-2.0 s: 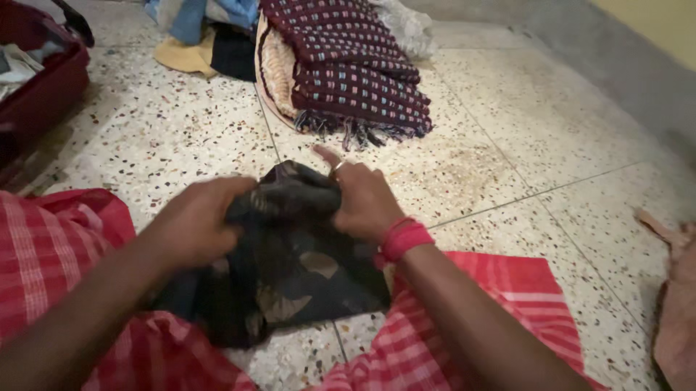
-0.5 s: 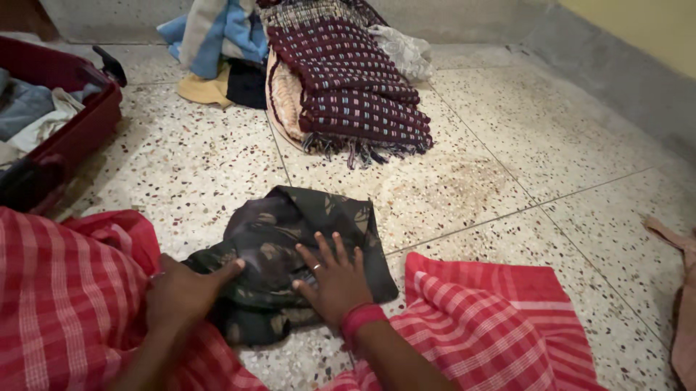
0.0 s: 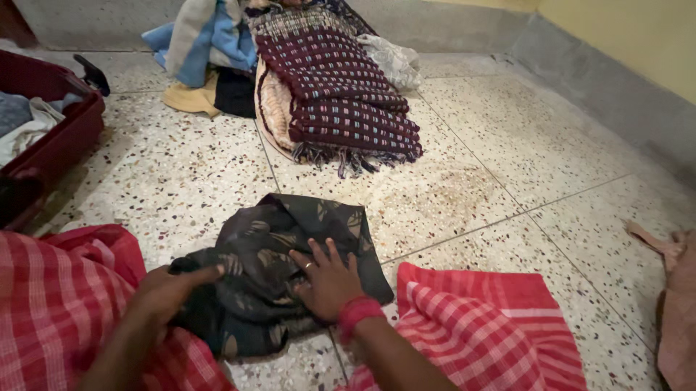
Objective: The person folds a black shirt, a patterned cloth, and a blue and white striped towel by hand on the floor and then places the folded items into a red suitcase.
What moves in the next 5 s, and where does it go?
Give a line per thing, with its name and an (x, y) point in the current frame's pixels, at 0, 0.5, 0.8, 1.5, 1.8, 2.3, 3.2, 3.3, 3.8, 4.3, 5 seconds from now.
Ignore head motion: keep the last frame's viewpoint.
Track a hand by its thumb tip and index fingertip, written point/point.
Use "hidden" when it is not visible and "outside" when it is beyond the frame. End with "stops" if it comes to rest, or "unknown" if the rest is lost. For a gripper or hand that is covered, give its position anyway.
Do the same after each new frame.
black leaf-print shirt: (281, 269) (290, 272) (313, 264) (319, 252) (320, 251) (311, 258) outside outside outside outside outside
left hand: (217, 271)/(206, 277) (233, 257)/(222, 268) (283, 200)/(280, 219) (300, 226)/(284, 224) (302, 255)/(270, 259) (304, 246)/(300, 246) outside outside outside outside outside
right hand: (297, 291)/(295, 252) (276, 250)/(263, 240) (303, 245)/(280, 247) (344, 238)/(350, 222) (358, 243)/(372, 236) (335, 255)/(333, 247) outside outside outside outside outside

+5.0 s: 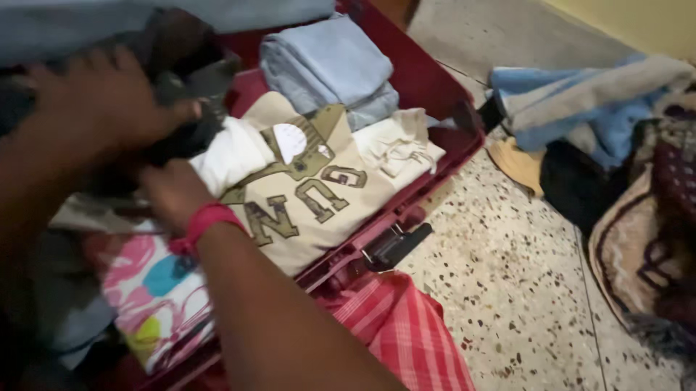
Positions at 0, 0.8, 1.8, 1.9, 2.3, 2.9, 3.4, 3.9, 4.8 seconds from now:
black leaf-print shirt: (152, 92) (116, 98) hidden hidden hidden hidden hidden hidden hidden
maroon patterned woven cloth with fringe: (672, 190) (672, 190) (672, 190) (672, 190) (672, 190) outside outside hidden outside
left hand: (195, 115)/(131, 58) (200, 159)/(197, 116) (368, 133)/(359, 74) (437, 128)/(434, 62) outside outside unknown
right hand: (139, 163)/(144, 172) (139, 197)/(134, 197) (551, 259)/(563, 227) (637, 306)/(665, 271) outside outside unknown

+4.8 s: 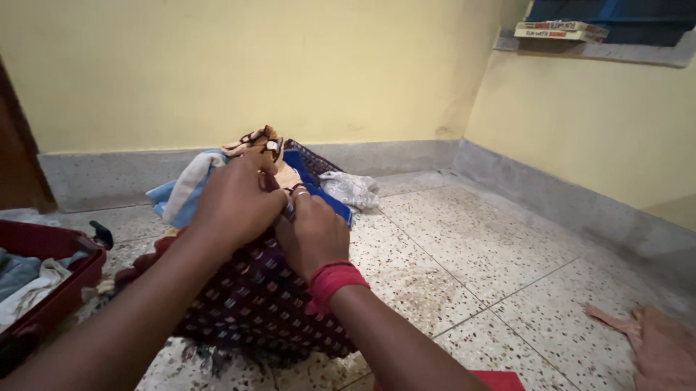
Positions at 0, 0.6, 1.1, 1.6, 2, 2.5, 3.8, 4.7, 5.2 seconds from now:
maroon patterned woven cloth with fringe: (256, 293) (234, 292) (227, 264) (243, 335) (233, 378) outside (232, 171) (240, 304) (238, 322)
left hand: (278, 194)/(269, 179) (216, 165)/(218, 147) (151, 138)/(154, 130) (147, 334)/(127, 368) outside (201, 352)/(173, 316) (179, 128)/(170, 116) outside outside
right hand: (280, 211)/(294, 206) (350, 277)/(357, 296) (369, 233)/(361, 230) (355, 329)/(346, 327) (323, 355)/(333, 353) (285, 337)/(282, 299) (312, 89)/(318, 91) outside outside

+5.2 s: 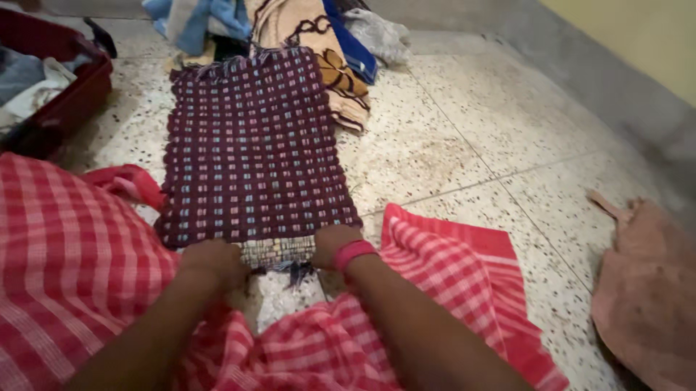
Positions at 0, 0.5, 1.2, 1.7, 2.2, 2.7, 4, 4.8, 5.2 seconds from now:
maroon patterned woven cloth with fringe: (256, 161) (253, 194) (254, 212) (261, 188) stops
left hand: (243, 269)/(231, 269) (243, 310)/(234, 301) (250, 288)/(233, 288) (278, 244)/(267, 209) (271, 163)/(262, 138) (269, 157)/(261, 130) (262, 155)/(259, 131) (236, 155)/(204, 137) (243, 132)/(219, 113)
right hand: (319, 257)/(324, 251) (314, 296)/(321, 292) (304, 279)/(310, 276) (281, 254)/(273, 223) (277, 167)/(278, 145) (274, 155)/(273, 135) (261, 209)/(270, 175) (265, 219)/(264, 192) (267, 218)/(268, 192)

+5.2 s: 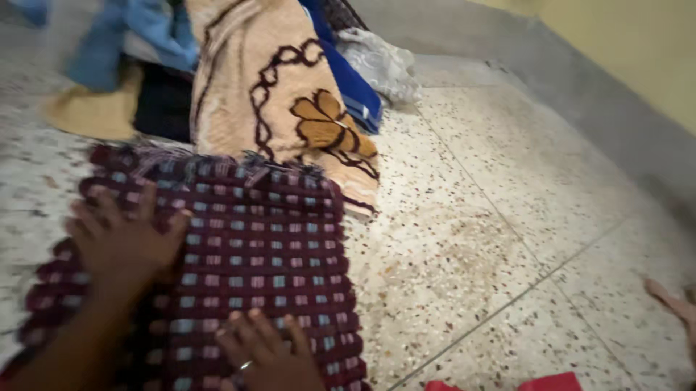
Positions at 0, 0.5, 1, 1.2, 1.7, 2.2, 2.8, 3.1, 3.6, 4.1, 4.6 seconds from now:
left hand: (179, 218)/(137, 186) (178, 367)/(136, 311) (189, 366)/(149, 316) (189, 363)/(148, 320) (187, 369)/(147, 319) (188, 375)/(148, 321) (190, 366)/(144, 314) (206, 372)/(175, 309) (213, 349)/(172, 301) (218, 357)/(186, 304) (227, 381)/(182, 324)
right hand: (219, 381)/(221, 332) (218, 387)/(223, 330) (253, 295)/(273, 241) (253, 265)/(282, 221) (228, 310)/(239, 255) (227, 317)/(244, 263) (240, 383)/(242, 334) (246, 381)/(243, 336) stops

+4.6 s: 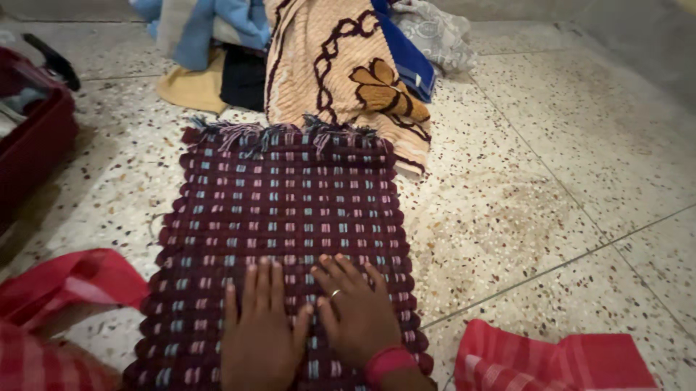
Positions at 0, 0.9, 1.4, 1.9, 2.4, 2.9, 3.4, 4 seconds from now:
left hand: (305, 303)/(271, 257) (280, 285)/(258, 246) (276, 280)/(263, 243) (274, 282)/(261, 245) (277, 278)/(265, 241) (276, 292)/(255, 255) (286, 303)/(249, 259) (267, 222)/(229, 192)
right hand: (321, 303)/(316, 271) (307, 326)/(311, 283) (311, 257)/(326, 216) (304, 329)/(309, 273) (309, 291)/(326, 246) (315, 342)/(317, 298) (323, 338)/(320, 300) (314, 335)/(313, 295)

